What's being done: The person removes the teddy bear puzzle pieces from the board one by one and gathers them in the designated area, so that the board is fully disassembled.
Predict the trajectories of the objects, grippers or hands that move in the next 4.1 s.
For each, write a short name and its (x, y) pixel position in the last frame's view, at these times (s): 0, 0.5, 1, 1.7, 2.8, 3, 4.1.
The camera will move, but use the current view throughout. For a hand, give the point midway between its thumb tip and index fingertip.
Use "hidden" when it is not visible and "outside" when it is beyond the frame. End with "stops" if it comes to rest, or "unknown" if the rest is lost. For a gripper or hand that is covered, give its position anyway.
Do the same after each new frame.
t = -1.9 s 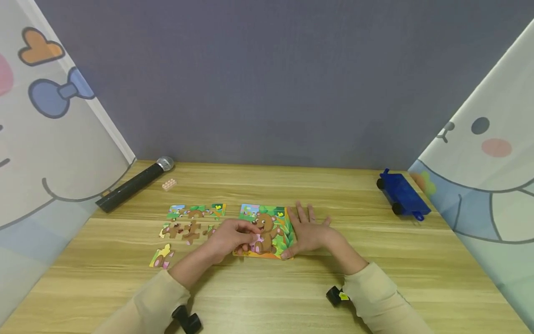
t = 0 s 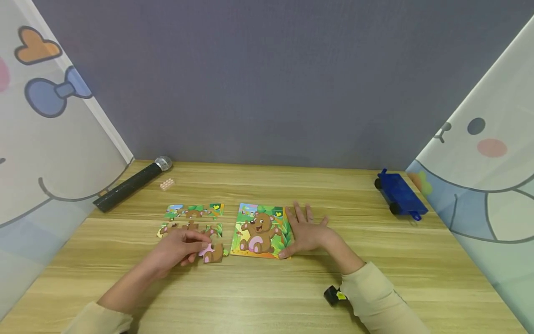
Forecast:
pink and brown bear belly puzzle piece: (212, 252) (198, 256) (191, 256) (188, 256) hidden hidden hidden
left hand: (205, 249) (191, 250) (183, 251) (181, 250) (217, 246) (224, 245) (252, 246)

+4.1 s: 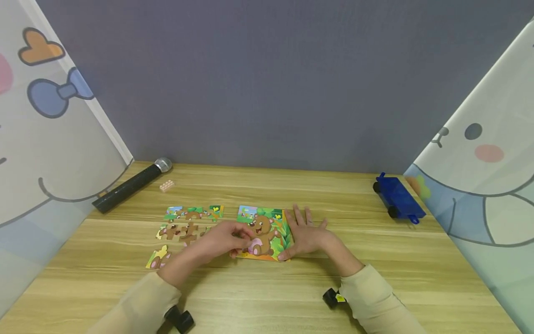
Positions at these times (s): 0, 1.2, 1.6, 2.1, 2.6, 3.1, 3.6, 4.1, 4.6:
green leafy corner puzzle piece: (278, 248) (278, 248) (278, 247) (279, 246) (279, 245) (273, 241) (260, 242) (245, 245) (231, 249)
left hand: (252, 248) (275, 247) (275, 246) (275, 242) (274, 240) (268, 234) (255, 235) (240, 238) (225, 241)

